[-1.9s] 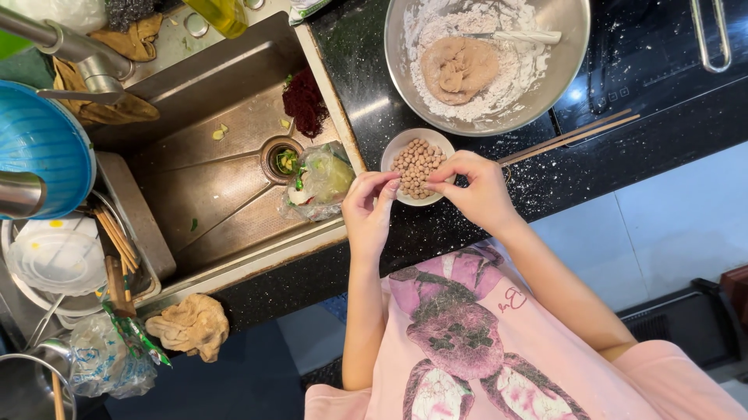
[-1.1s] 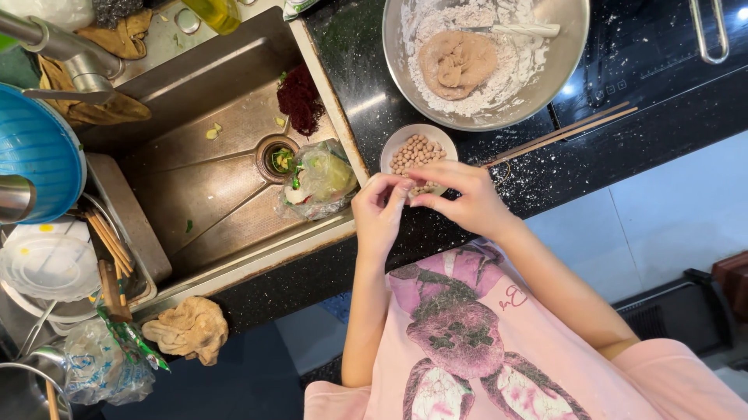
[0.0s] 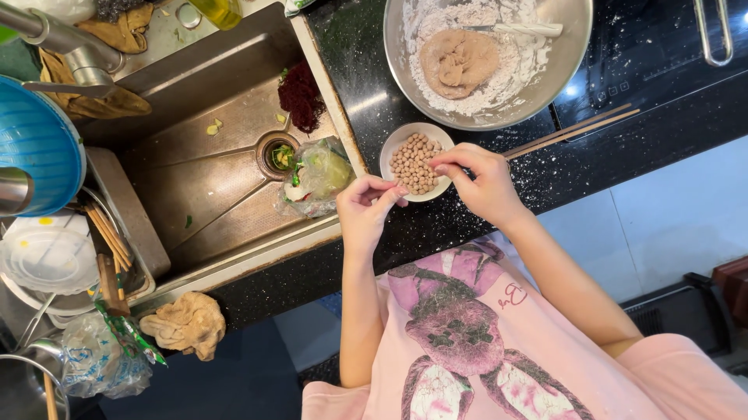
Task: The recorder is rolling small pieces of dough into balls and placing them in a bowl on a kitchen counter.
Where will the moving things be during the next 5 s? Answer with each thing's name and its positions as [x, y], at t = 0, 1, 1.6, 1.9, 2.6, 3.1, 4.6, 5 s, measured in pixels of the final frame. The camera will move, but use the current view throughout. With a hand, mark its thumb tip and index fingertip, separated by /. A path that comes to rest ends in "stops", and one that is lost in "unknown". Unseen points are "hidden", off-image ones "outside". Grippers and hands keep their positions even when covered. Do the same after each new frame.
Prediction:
left hand: [397, 187]/[396, 186] [399, 179]/[401, 176] [408, 181]/[401, 158] [420, 182]/[401, 151] [386, 174]/[387, 163] [427, 185]/[410, 137] [417, 169]/[417, 156] [418, 166]/[416, 159]
right hand: [439, 167]/[435, 161] [441, 164]/[431, 157] [431, 183]/[433, 173] [427, 193]/[419, 158] [407, 166]/[402, 157] [428, 174]/[415, 147] [430, 163]/[429, 152] [429, 181]/[421, 153]

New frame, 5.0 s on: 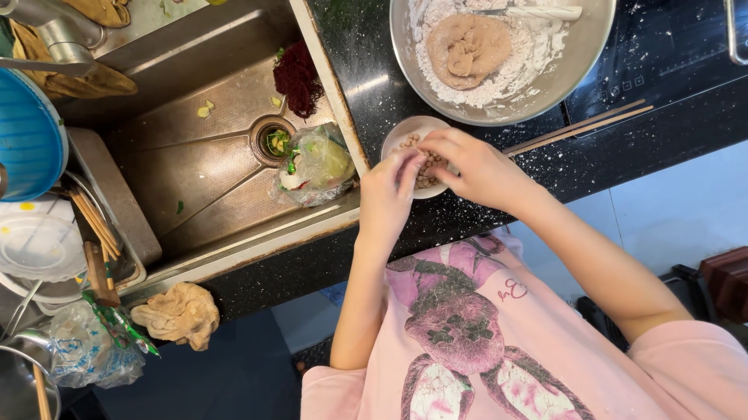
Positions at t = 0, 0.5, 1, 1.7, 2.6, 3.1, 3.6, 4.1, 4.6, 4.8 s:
left hand: [419, 160]/[417, 153] [386, 154]/[375, 139] [390, 155]/[384, 141] [391, 154]/[386, 143] [394, 157]/[385, 144] [388, 154]/[385, 143] [388, 153]/[386, 146] [387, 154]/[384, 145] [391, 158]/[378, 139] [422, 171]/[412, 149]
right hand: [430, 176]/[422, 147] [400, 181]/[401, 146] [423, 193]/[402, 149] [413, 165]/[410, 155] [430, 156]/[424, 144] [404, 181]/[400, 140] [415, 166]/[412, 153] [402, 165]/[401, 143] [422, 159]/[416, 148] [433, 162]/[426, 150]

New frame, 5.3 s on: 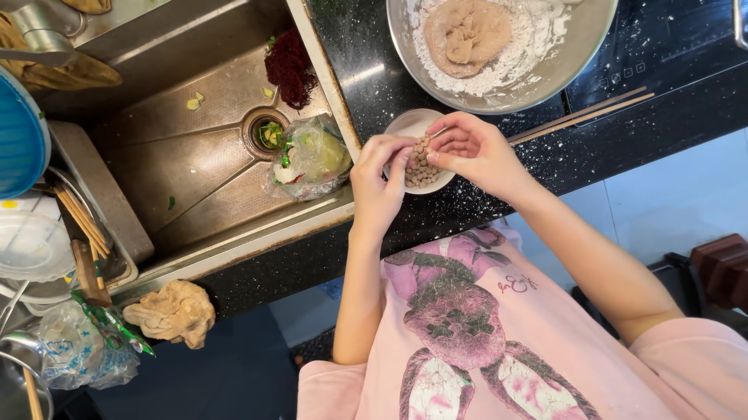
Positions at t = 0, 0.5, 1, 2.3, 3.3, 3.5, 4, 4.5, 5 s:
white-handled metal spoon: [566, 1] [566, 1] hidden hidden outside [501, 3] [533, 28] [450, 128] [449, 139]
left hand: [409, 151]/[410, 143] [425, 164]/[428, 147] [414, 151]/[406, 149] [387, 140]/[383, 137] [389, 159]/[381, 135] [388, 153]/[375, 137] [388, 163]/[378, 136] [380, 141]/[380, 121] [380, 142]/[380, 121]
right hand: [433, 158]/[431, 135] [435, 159]/[430, 133] [427, 180]/[415, 138] [399, 155]/[402, 139] [514, 19]/outside [513, 18]/[516, 12] [551, 59]/[552, 45] [470, 160]/[466, 143] [478, 168]/[473, 148]

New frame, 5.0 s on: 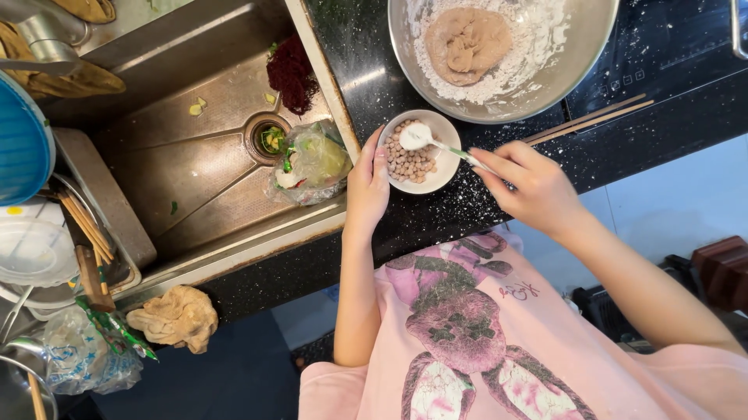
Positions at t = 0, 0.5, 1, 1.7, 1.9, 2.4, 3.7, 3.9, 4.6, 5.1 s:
white-handled metal spoon: [446, 148] [450, 148] [451, 138] [472, 160] [471, 145] [460, 156] [459, 133] [457, 145] [464, 164] [410, 155]
right hand: [478, 174]/[472, 154] [482, 175]/[477, 154] [489, 158]/[488, 146] [497, 174]/[493, 161] [498, 172]/[497, 152] [494, 162]/[492, 161] [492, 154]/[499, 146] [492, 152]/[493, 151] [493, 183]/[490, 165] [472, 139]/[434, 133]

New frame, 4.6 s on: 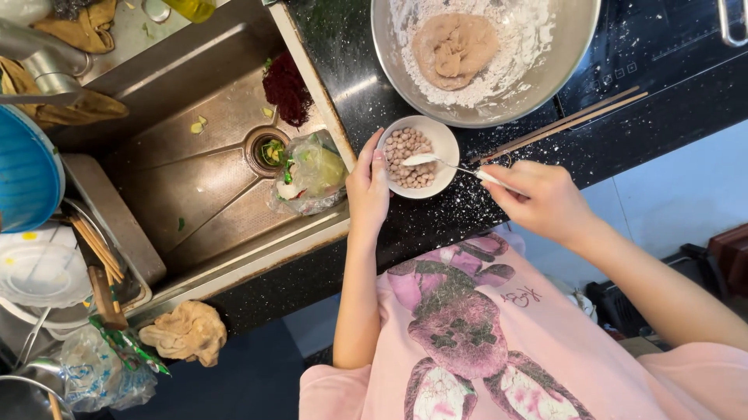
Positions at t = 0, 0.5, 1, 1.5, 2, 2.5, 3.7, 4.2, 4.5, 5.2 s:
small white bowl of dough balls: [418, 156] [415, 157] [420, 157] [420, 154] [423, 154] [420, 156] [433, 155] [434, 156] [435, 157] [429, 160]
white-handled metal spoon: [458, 168] [403, 163] [454, 135] [454, 162] [458, 146] [453, 160] [467, 153] [460, 174] [480, 161] [498, 152]
left hand: [378, 152]/[381, 132] [378, 153]/[381, 136] [379, 156]/[381, 137] [379, 153]/[381, 136] [380, 153]/[382, 136] [378, 155]/[378, 139] [392, 158]/[392, 139] [392, 158]/[392, 141] [393, 156]/[389, 139] [425, 171]/[415, 156]
right hand: [488, 185]/[483, 167] [462, 144]/[425, 140] [497, 145]/[500, 139] [478, 169]/[481, 165] [491, 171]/[493, 154] [484, 160]/[487, 158] [499, 169]/[508, 167] [495, 175]/[496, 182] [506, 176]/[509, 162] [530, 163]/[532, 147]

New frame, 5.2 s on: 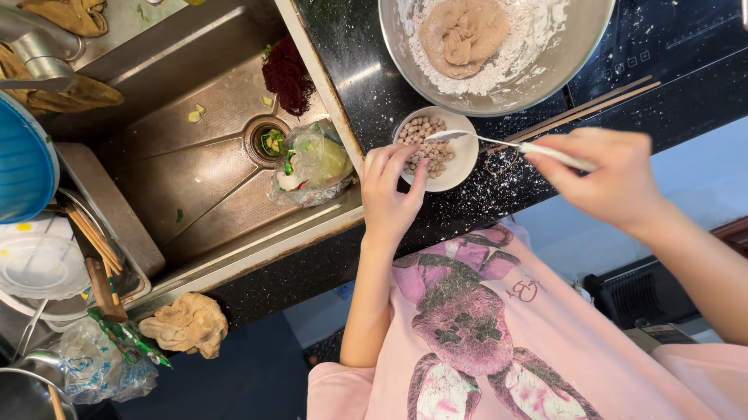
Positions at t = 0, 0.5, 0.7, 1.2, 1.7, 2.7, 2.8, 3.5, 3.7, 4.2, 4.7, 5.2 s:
white-handled metal spoon: [503, 144] [576, 26] outside [536, 34] stops
small clump of tan dough: hidden hidden hidden [440, 164] [431, 163] [423, 166] [422, 165] [444, 157] [440, 159] [442, 158] [470, 142] [443, 162]
left hand: [427, 163]/[417, 147] [449, 165]/[453, 156] [458, 170]/[452, 158] [438, 175]/[439, 152] [426, 173]/[426, 153] [415, 170]/[411, 158] [416, 170]/[413, 159] [433, 168]/[425, 136] [438, 169]/[433, 152] [435, 170]/[438, 163] [405, 158]/[411, 163] [433, 166]/[428, 156]
right hand: [536, 154]/[538, 138] [587, 35]/[597, 27] [568, 15]/[579, 3] [481, 158]/[469, 143] [443, 169]/[440, 155] [438, 165]/[442, 147] [435, 169]/[438, 142] [451, 156]/[446, 125] [447, 161]/[441, 131] [453, 162]/[446, 143] [474, 146]/[469, 133] [462, 161]/[463, 135]

